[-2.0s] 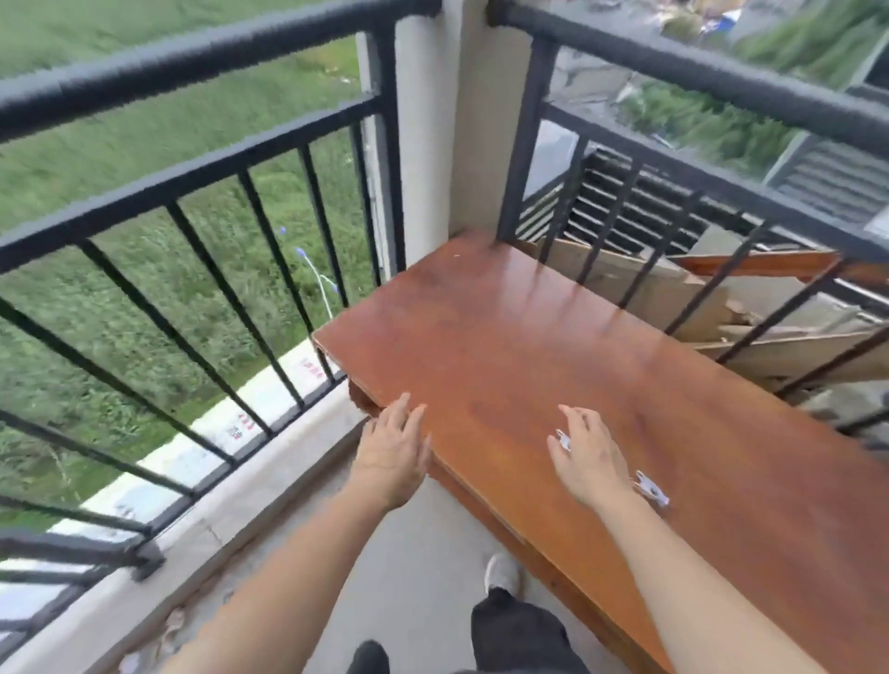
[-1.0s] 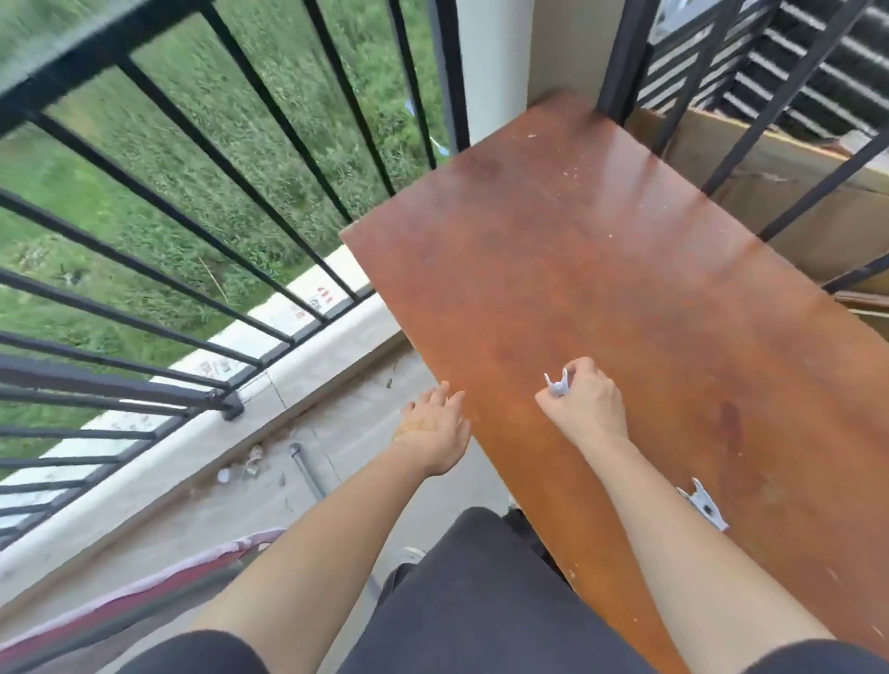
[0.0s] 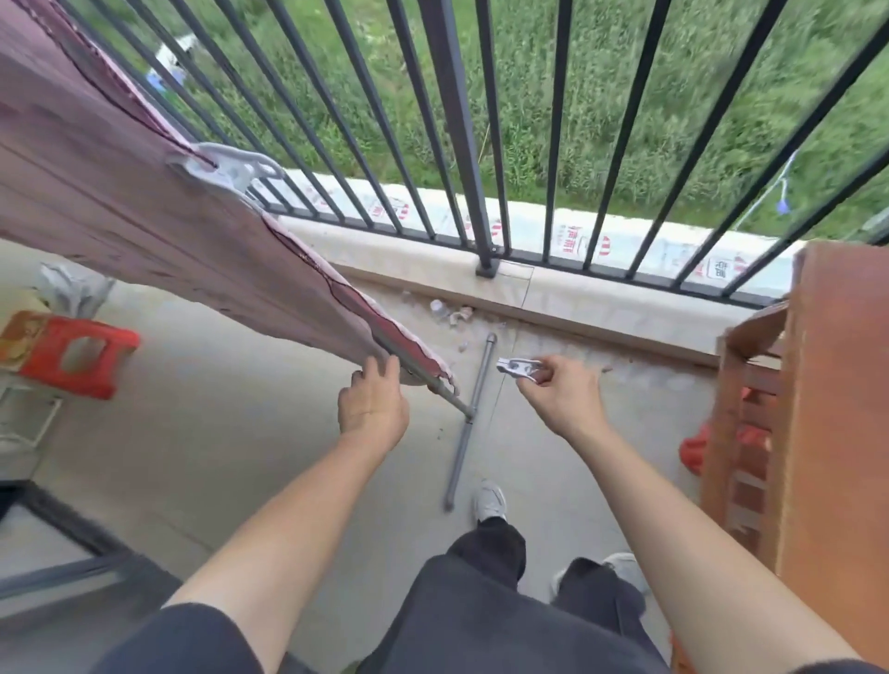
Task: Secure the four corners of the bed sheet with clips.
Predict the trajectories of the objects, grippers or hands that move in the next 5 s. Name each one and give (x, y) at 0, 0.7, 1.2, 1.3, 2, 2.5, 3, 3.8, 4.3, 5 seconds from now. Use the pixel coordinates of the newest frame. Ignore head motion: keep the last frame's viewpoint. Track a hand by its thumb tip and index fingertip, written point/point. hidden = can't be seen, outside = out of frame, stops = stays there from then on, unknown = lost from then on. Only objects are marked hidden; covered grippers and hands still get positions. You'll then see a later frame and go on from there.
silver-gray clothes clip: (518, 368) (512, 367) (511, 366) (512, 366) (507, 376) (459, 365) (424, 350) hidden hidden hidden
pink patterned bed sheet: (153, 208) (163, 201) (188, 184) (187, 178) (258, 238) (265, 245) (253, 231) (248, 106) stops
left hand: (395, 392)/(389, 364) (373, 389)/(382, 371) (424, 374)/(395, 381) (436, 370)/(409, 371) (406, 332)/(421, 327) (404, 335)/(417, 338) (408, 340)/(416, 340) (639, 311)/(639, 271) outside outside
right hand: (525, 377)/(526, 369) (518, 373)/(518, 360) (517, 372)/(517, 363) (515, 374)/(517, 364) (504, 381)/(514, 378) (464, 368)/(473, 379) (418, 357)/(423, 350) (725, 382)/(765, 361) outside outside

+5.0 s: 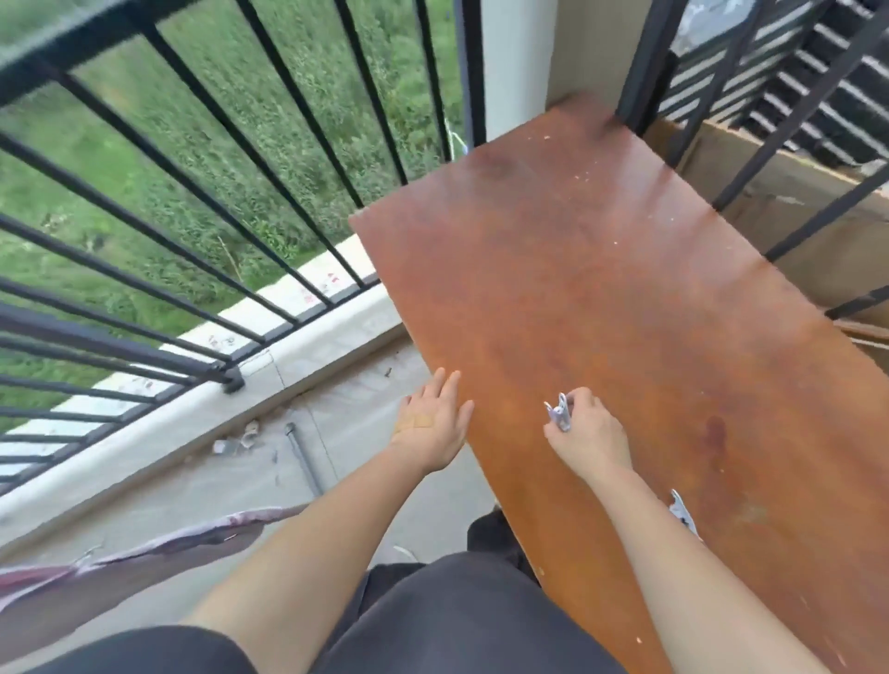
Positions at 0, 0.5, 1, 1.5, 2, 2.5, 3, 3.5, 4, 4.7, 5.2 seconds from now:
silver-gray clothes clip: (560, 413) (132, 558) outside outside outside outside outside outside outside outside hidden
pink patterned bed sheet: (97, 591) (97, 591) (97, 591) (97, 591) (97, 591) (97, 591) (97, 591) (97, 591) (97, 591) outside outside
left hand: (468, 400)/(455, 371) (23, 665)/outside outside outside outside outside outside outside outside outside outside
right hand: (553, 423)/(566, 409) (154, 556)/(163, 532) outside outside outside outside outside outside outside outside unknown

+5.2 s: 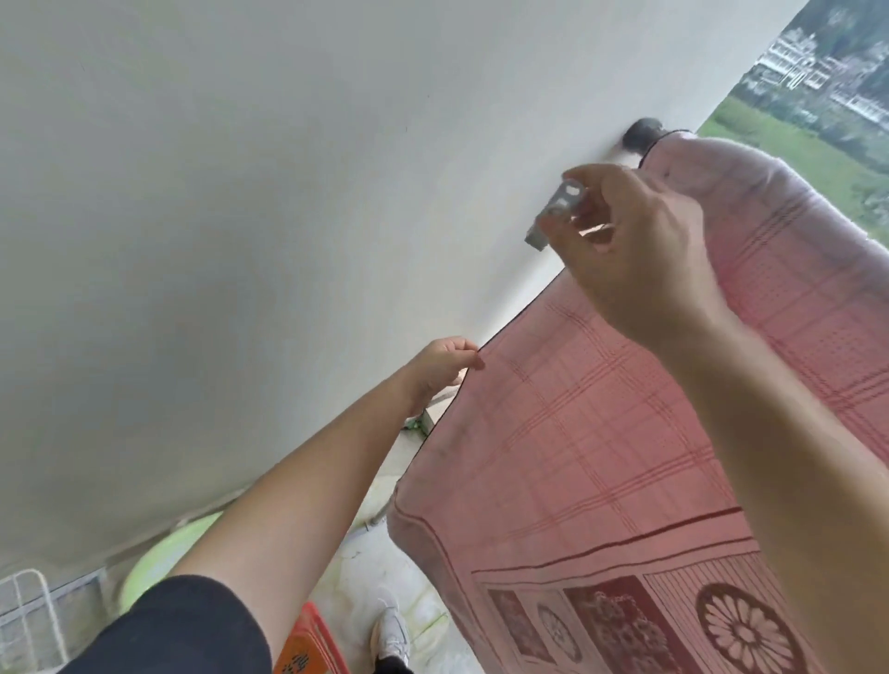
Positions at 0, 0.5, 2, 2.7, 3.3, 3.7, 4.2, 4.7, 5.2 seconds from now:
silver-gray clothes clip: (556, 214) (533, 201) (538, 273) stops
pink patterned bed sheet: (653, 445) (648, 428) (643, 434) (656, 448) (707, 597) stops
left hand: (491, 366)/(489, 360) (532, 337)/(536, 357) (534, 320)/(544, 317) (507, 316)/(507, 320) (382, 297)/(343, 201) outside unknown
right hand: (552, 205)/(566, 177) (518, 194)/(531, 177) (517, 248)/(523, 249) (504, 229)/(516, 206) (621, 372)/(729, 281) outside unknown

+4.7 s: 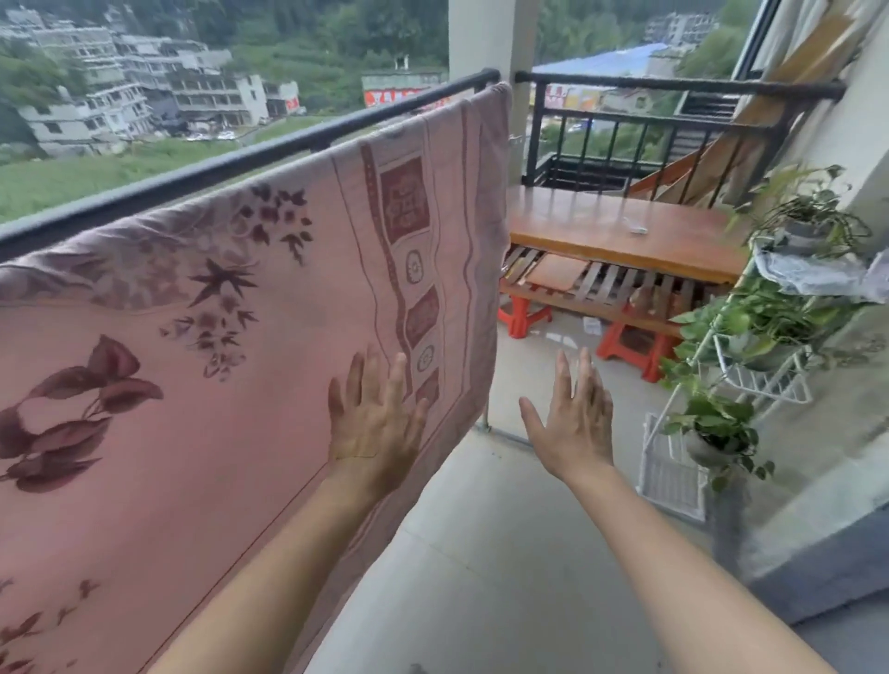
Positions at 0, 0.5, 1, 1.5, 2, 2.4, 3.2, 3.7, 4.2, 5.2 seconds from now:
silver-gray clothes clip: (638, 229) (638, 229) (638, 229) (638, 229) (638, 229) (634, 233) (560, 171) (551, 201) (556, 236) (201, 627)
left hand: (417, 400)/(398, 359) (551, 265)/(543, 243) (616, 192)/(607, 179) (613, 184)/(607, 173) (610, 212)/(604, 209) (598, 234)/(589, 235) (537, 170)/(521, 179) (562, 211)/(548, 229) (591, 263)/(584, 290) outside
right hand: (526, 398)/(564, 354) (627, 293)/(669, 265) (670, 217)/(698, 200) (654, 199)/(668, 189) (641, 217)/(649, 212) (636, 233)/(634, 235) (560, 174)/(560, 170) (559, 204)/(552, 209) (561, 243)/(556, 244) (204, 648)/(190, 650)

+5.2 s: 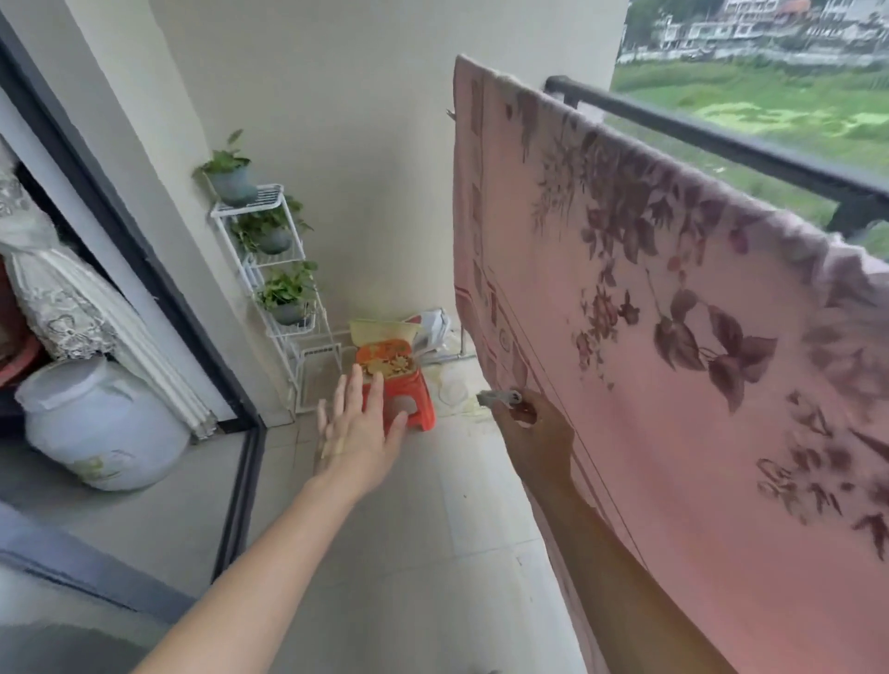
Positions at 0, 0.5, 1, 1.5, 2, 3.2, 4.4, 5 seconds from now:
silver-gray clothes clip: (499, 399) (425, 255) (418, 185) (432, 167) (436, 152) (442, 160) (453, 186) (456, 195)
pink patterned bed sheet: (688, 354) (688, 354) (688, 354) (688, 354) (498, 183) (487, 187) (487, 194) (491, 213)
left hand: (400, 407)/(371, 368) (362, 270)/(342, 253) (371, 198)/(359, 187) (403, 186)/(395, 185) (448, 208)/(445, 201) (457, 198)/(461, 201) (457, 199)/(461, 202) (458, 223)/(464, 225)
right hand: (488, 399)/(495, 395) (419, 257)/(427, 256) (415, 188)/(420, 185) (431, 166)/(434, 168) (438, 151)/(442, 150) (438, 159)/(444, 159) (447, 183)/(454, 183) (452, 196)/(455, 194)

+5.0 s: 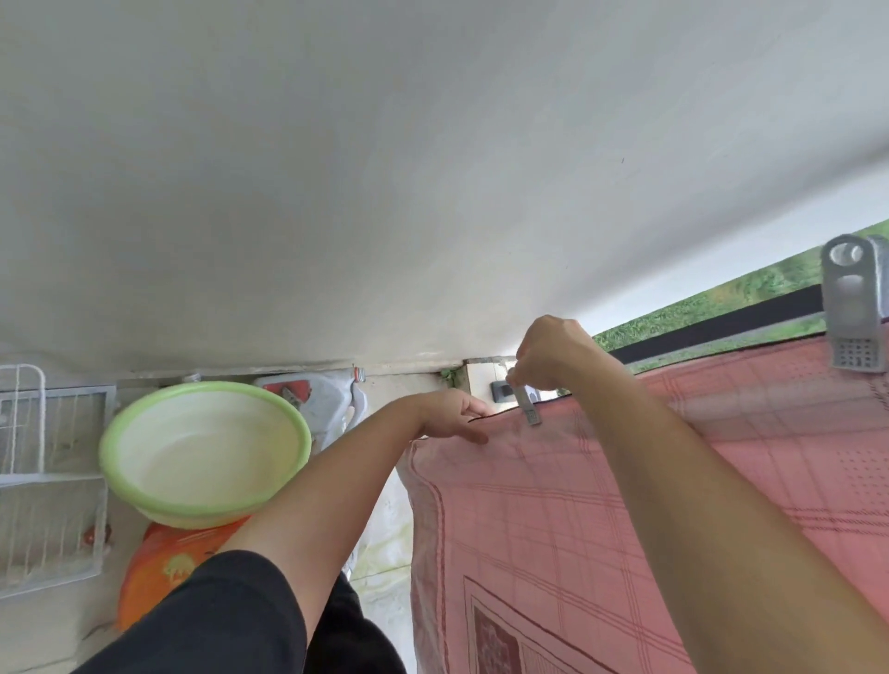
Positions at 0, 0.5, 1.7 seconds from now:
silver-gray clothes clip: (528, 402) (517, 396) (460, 389)
pink patterned bed sheet: (611, 521) (565, 510) (542, 526)
left hand: (491, 440)/(500, 429) (478, 430)/(480, 429) (467, 434)/(464, 433)
right hand: (510, 379)/(523, 375) (499, 380)/(504, 370) (465, 365)/(455, 365)

